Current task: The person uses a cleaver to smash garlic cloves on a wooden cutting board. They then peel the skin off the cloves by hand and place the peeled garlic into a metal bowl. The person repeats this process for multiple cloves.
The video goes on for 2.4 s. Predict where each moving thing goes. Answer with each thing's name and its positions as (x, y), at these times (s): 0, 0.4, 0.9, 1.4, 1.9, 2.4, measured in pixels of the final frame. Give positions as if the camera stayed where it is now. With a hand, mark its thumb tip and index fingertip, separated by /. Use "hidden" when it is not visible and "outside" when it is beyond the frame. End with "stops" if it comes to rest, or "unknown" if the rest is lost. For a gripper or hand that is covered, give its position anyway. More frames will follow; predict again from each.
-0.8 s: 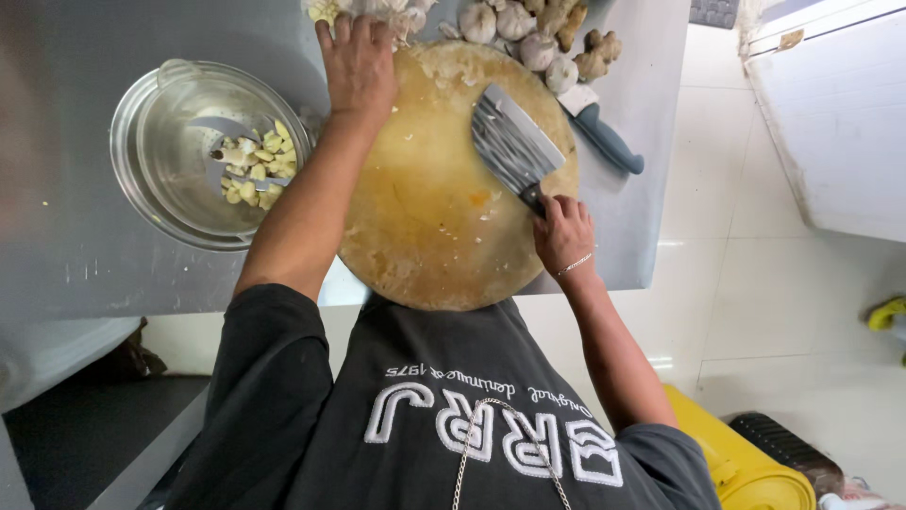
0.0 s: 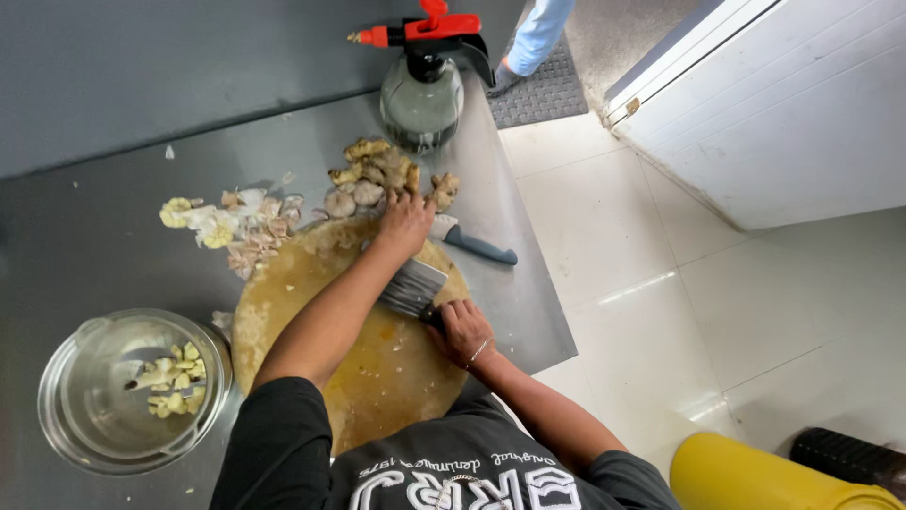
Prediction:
steel cleaver with black handle: (413, 290) (414, 288) (441, 309) (449, 351) (420, 345) (417, 360)
white garlic bulb: (429, 219) (428, 219) (380, 362) (351, 390) (357, 383) (349, 373)
left hand: (422, 220)/(428, 204) (424, 234)/(423, 203) (389, 377)/(371, 346) (359, 398)/(338, 378) (358, 395)/(349, 372) (370, 374)/(349, 361)
right hand: (431, 330)/(440, 310) (431, 327)/(436, 298) (458, 336)/(465, 320) (481, 351)/(478, 347) (450, 364)/(454, 348) (441, 389)/(441, 356)

